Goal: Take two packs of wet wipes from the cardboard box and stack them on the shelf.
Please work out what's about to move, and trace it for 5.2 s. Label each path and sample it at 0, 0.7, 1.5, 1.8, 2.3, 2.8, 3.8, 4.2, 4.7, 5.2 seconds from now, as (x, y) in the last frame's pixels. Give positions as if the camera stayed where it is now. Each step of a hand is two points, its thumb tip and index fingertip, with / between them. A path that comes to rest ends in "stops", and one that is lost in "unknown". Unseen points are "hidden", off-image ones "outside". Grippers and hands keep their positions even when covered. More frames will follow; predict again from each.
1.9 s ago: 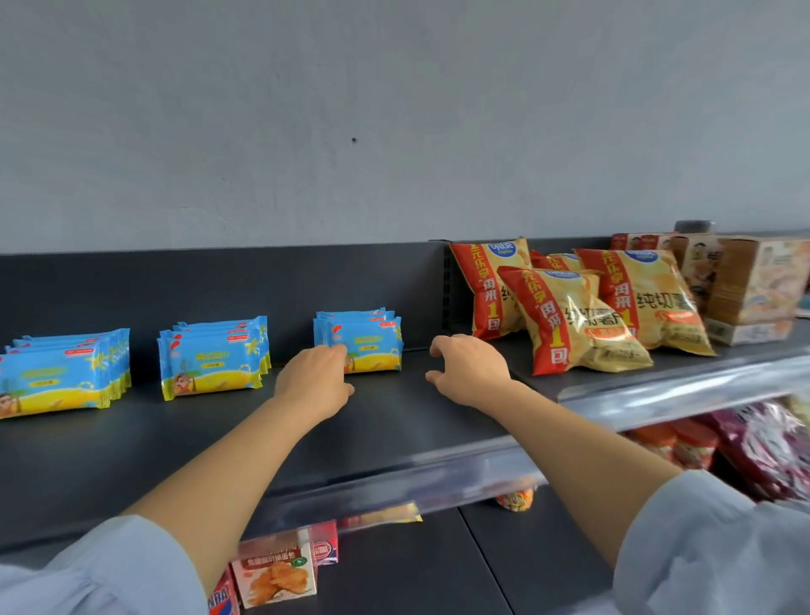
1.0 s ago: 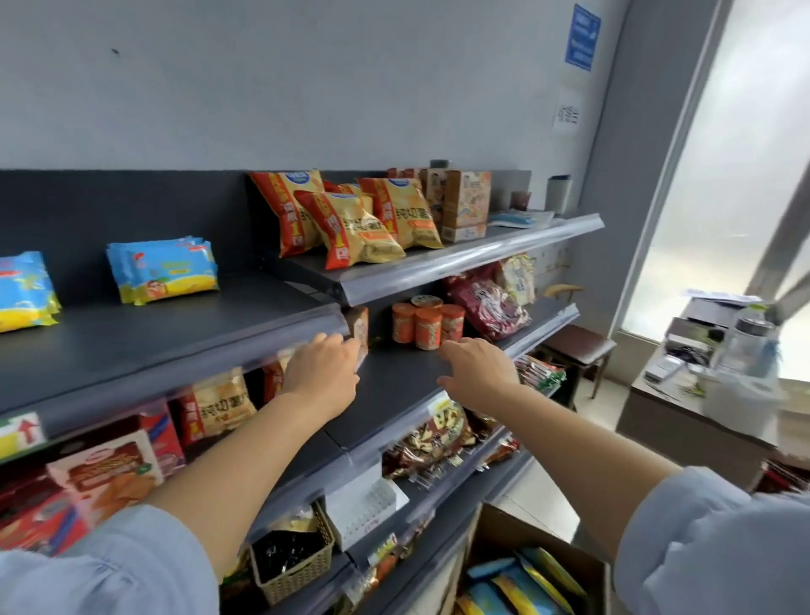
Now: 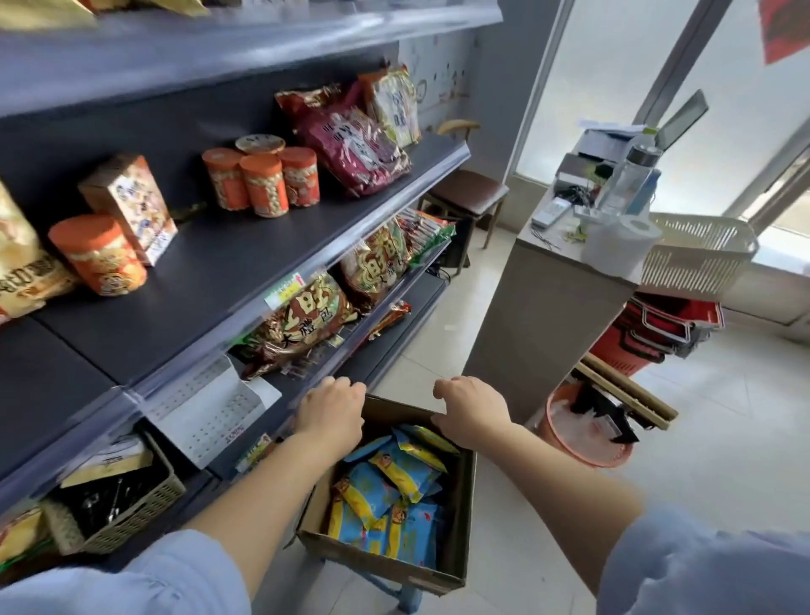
blue and yellow wet wipes pack: (405, 469) (405, 469) (408, 472) (404, 480) (368, 476) (304, 452) outside hidden hidden hidden
blue and yellow wet wipes pack: (420, 450) (420, 450) (411, 444) (408, 449) (407, 437) (371, 392) outside hidden hidden hidden
left hand: (363, 411)/(357, 395) (403, 448)/(394, 435) (393, 442)/(387, 453) (396, 478)/(394, 472) (360, 474)/(362, 450) (295, 441)/(296, 425) unknown
right hand: (435, 407)/(437, 390) (430, 445)/(429, 423) (416, 446)/(437, 448) (419, 449)/(435, 453) (411, 425)/(424, 413) (375, 374)/(373, 359) outside unknown

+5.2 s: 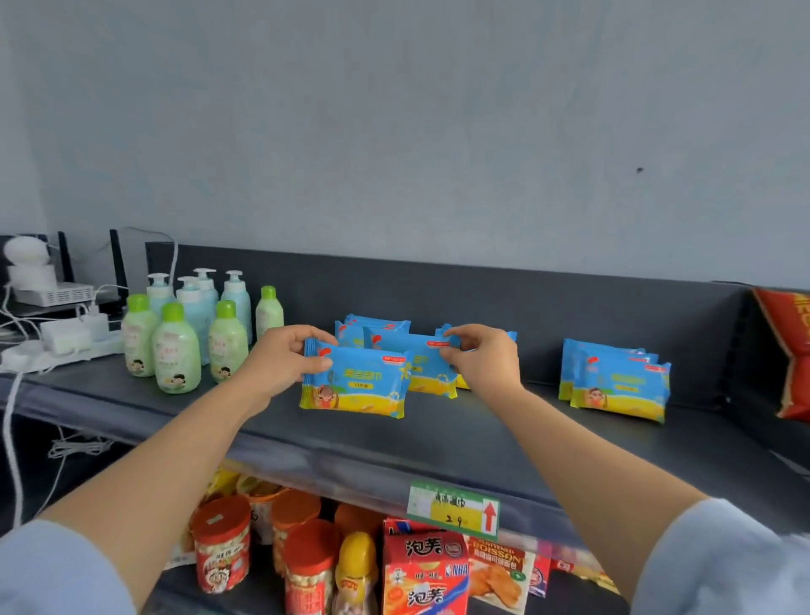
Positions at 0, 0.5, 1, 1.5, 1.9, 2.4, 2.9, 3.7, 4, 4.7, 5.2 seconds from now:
blue and yellow wet wipes pack: (356, 380) (338, 370) (337, 360) (354, 360) (360, 357) (363, 360) (363, 359) (352, 357) (352, 357) hidden hidden
blue and yellow wet wipes pack: (418, 361) (375, 348) (355, 335) (362, 329) (361, 326) (357, 329) (357, 329) (357, 329) (357, 329) hidden hidden
left hand: (329, 364)/(335, 347) (317, 354)/(323, 340) (317, 346)/(323, 333) (333, 346)/(328, 333) (342, 357)/(333, 328) (344, 372)/(329, 321) (348, 369)/(339, 316) (432, 370)/(438, 344) (525, 405)/(532, 375) outside outside
right hand: (446, 349)/(446, 336) (400, 344)/(405, 333) (387, 341)/(394, 332) (406, 346)/(400, 335) (409, 330)/(401, 338) (391, 342)/(400, 342) (395, 349)/(408, 341) (492, 387)/(506, 376) (611, 435)/(632, 420) outside unknown

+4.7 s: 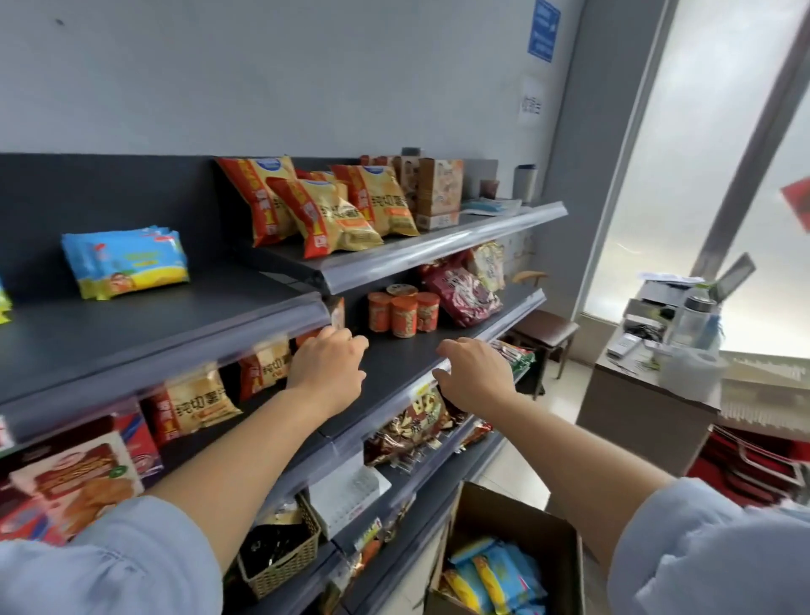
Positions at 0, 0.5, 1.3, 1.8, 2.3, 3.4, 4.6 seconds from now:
blue and yellow wet wipes pack: (502, 577) (502, 577) (502, 577) (502, 577) (508, 574) (489, 544) (303, 423)
blue and yellow wet wipes pack: hidden hidden hidden (523, 563) (523, 563) (525, 534) (362, 381)
left hand: (366, 364)/(364, 343) (458, 412)/(458, 397) (510, 491)/(507, 478) (504, 559)/(497, 548) (497, 567)/(497, 530) (485, 527)/(483, 519) (286, 407)/(271, 402)
right hand: (432, 362)/(440, 349) (509, 413)/(511, 406) (557, 492)/(562, 492) (536, 561)/(544, 563) (518, 586)/(524, 584) (531, 525)/(536, 516) (367, 361)/(374, 350)

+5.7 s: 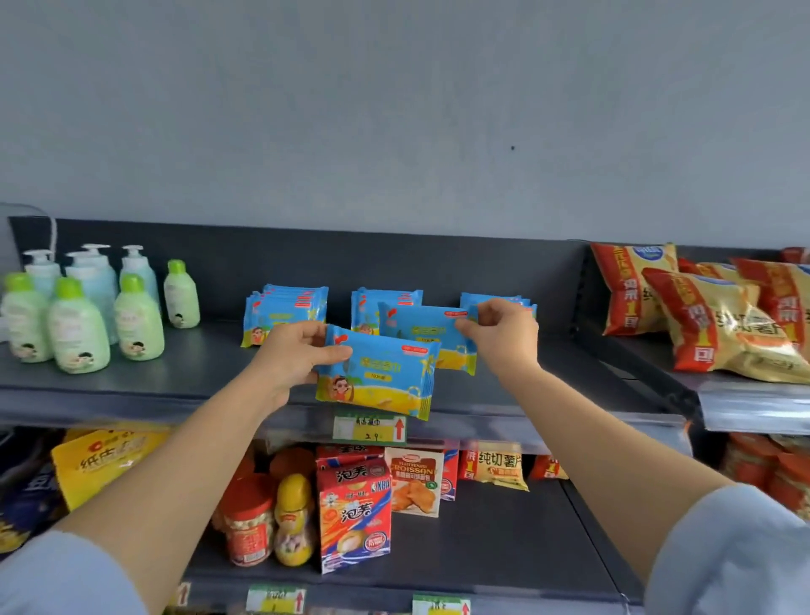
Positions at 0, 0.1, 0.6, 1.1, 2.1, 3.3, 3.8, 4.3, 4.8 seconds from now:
blue and yellow wet wipes pack: (377, 372) (375, 362) (374, 346) (375, 334) (382, 324) (388, 326) stops
blue and yellow wet wipes pack: (430, 337) (422, 331) (398, 325) (393, 317) (387, 300) hidden hidden hidden hidden
left hand: (349, 352)/(346, 340) (347, 342)/(344, 331) (351, 332)/(348, 323) (355, 320)/(353, 312) (365, 322)/(348, 307) (403, 328)/(406, 305) (516, 355)/(516, 329) (720, 518)/(721, 473) outside
right hand: (459, 320)/(472, 319) (447, 316)/(461, 311) (417, 313)/(429, 311) (413, 307)/(424, 306) (422, 315)/(420, 309) (462, 330)/(464, 323) (580, 360)/(584, 347) outside outside

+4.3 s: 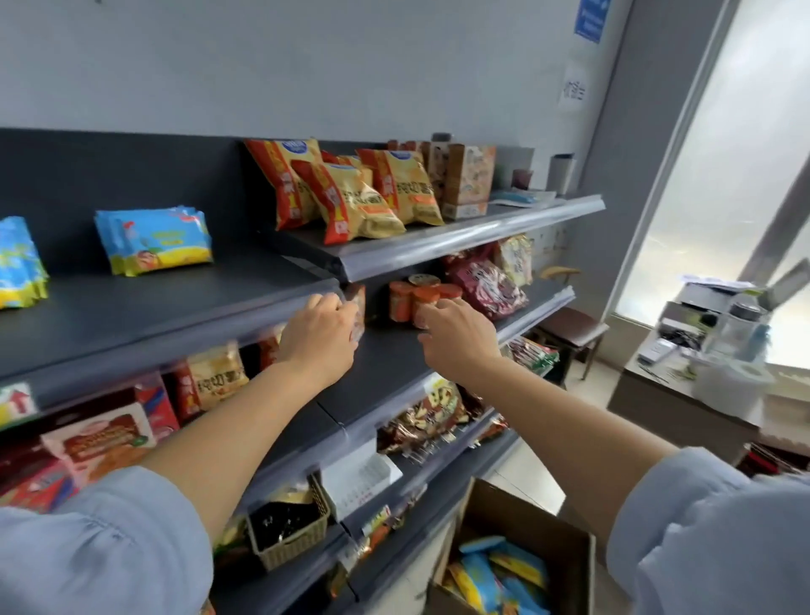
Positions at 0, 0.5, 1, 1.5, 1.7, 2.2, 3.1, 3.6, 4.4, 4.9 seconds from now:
blue and yellow wet wipes pack: (478, 583) (478, 583) (478, 583) (478, 583) (484, 588) (494, 602) (503, 484) (445, 427) (275, 350) (171, 282)
blue and yellow wet wipes pack: hidden outside outside outside outside (538, 606) (512, 460) (487, 388) (358, 304) (257, 245)
left hand: (355, 336)/(353, 306) (465, 436)/(461, 414) (495, 489)/(492, 474) (488, 572)/(479, 558) (487, 590)/(466, 566) (490, 584)/(466, 572) (490, 480)/(490, 467) (439, 422)/(431, 407) (257, 328)/(249, 307) (116, 269)/(94, 248)
right hand: (419, 329)/(422, 317) (535, 438)/(532, 427) (544, 496)/(548, 493) (527, 593)/(539, 589) outside/(535, 609) (531, 573)/(539, 573) (525, 473)/(526, 459) (494, 388)/(502, 376) (374, 287)/(379, 273) (278, 227)/(288, 212)

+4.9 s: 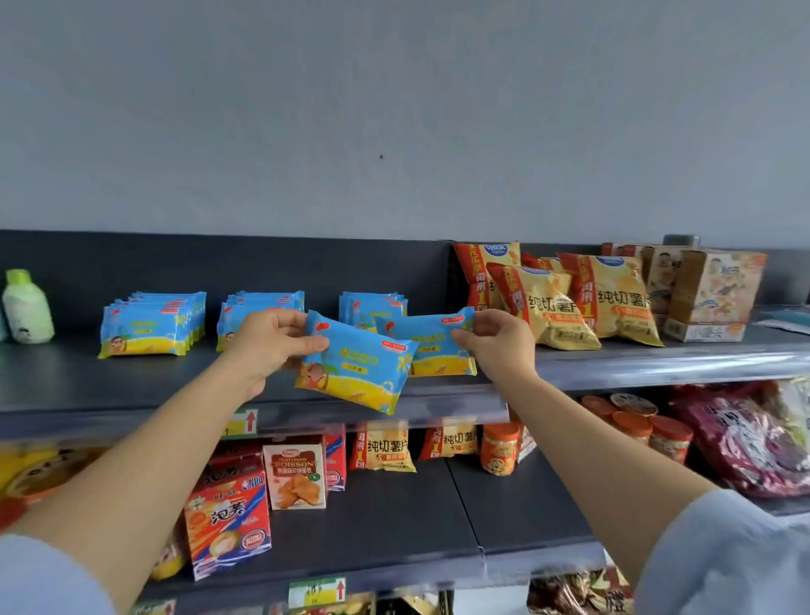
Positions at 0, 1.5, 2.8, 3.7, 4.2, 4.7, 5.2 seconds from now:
blue and yellow wet wipes pack: (357, 363) (364, 330) (372, 327) stops
blue and yellow wet wipes pack: (430, 344) (382, 317) (375, 304) (375, 304) hidden hidden hidden
left hand: (325, 347)/(319, 328) (342, 317)/(342, 308) (355, 338)/(336, 298) (356, 333)/(338, 294) (363, 339)/(357, 305) (411, 389)/(414, 349) (538, 516)/(541, 477)
right hand: (452, 330)/(467, 316) (404, 314)/(410, 309) (404, 319)/(406, 314) (415, 324)/(419, 308) (428, 333)/(433, 315) (501, 393)/(499, 377) (669, 559)/(670, 532)

